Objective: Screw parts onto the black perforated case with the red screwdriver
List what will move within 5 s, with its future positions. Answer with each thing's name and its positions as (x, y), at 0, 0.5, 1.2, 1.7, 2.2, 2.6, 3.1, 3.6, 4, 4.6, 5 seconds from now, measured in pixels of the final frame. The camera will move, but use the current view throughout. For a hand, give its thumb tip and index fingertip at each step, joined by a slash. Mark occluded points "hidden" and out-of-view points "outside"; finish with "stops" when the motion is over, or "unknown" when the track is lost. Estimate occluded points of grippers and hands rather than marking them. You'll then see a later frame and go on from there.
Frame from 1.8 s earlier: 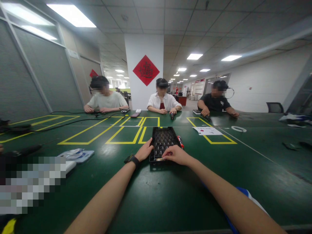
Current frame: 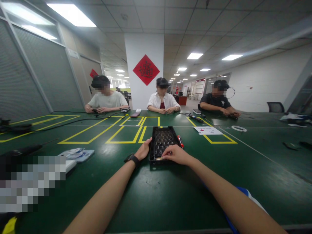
left hand: (148, 139)/(153, 138) (155, 142)/(153, 137) (153, 145)/(153, 138) stops

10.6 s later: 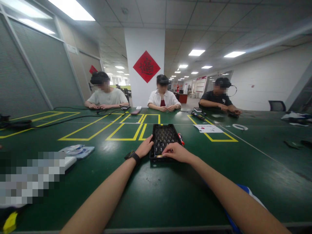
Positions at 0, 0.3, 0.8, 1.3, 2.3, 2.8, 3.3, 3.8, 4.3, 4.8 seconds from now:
red and black screwdriver: (181, 138) (181, 138) (181, 138) (181, 138) (181, 138) (181, 138) (181, 138) (181, 138) (180, 137) (188, 128)
right hand: (164, 156)/(162, 155) (164, 156)/(162, 155) (164, 156)/(162, 155) (164, 156)/(162, 155) (160, 147)/(160, 145) (157, 154)/(157, 154) (157, 155)/(157, 155) (157, 149)/(158, 149) (181, 141)/(185, 146) (187, 126)/(182, 129)

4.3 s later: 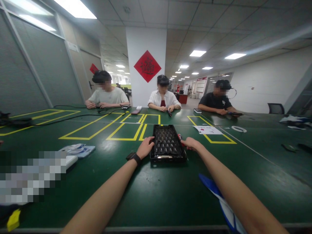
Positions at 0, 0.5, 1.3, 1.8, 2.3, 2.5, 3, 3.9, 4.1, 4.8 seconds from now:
red and black screwdriver: (181, 138) (188, 130) (176, 132) stops
left hand: (153, 143)/(154, 137) (154, 145)/(157, 139) (166, 149)/(164, 148) (166, 150)/(164, 149) (166, 150)/(164, 149) (165, 148)/(165, 149) (164, 148)/(165, 149) (166, 150)/(164, 149) stops
right hand: (181, 143)/(185, 147) (187, 128)/(182, 131) (173, 135)/(171, 133) (174, 135)/(170, 134) stops

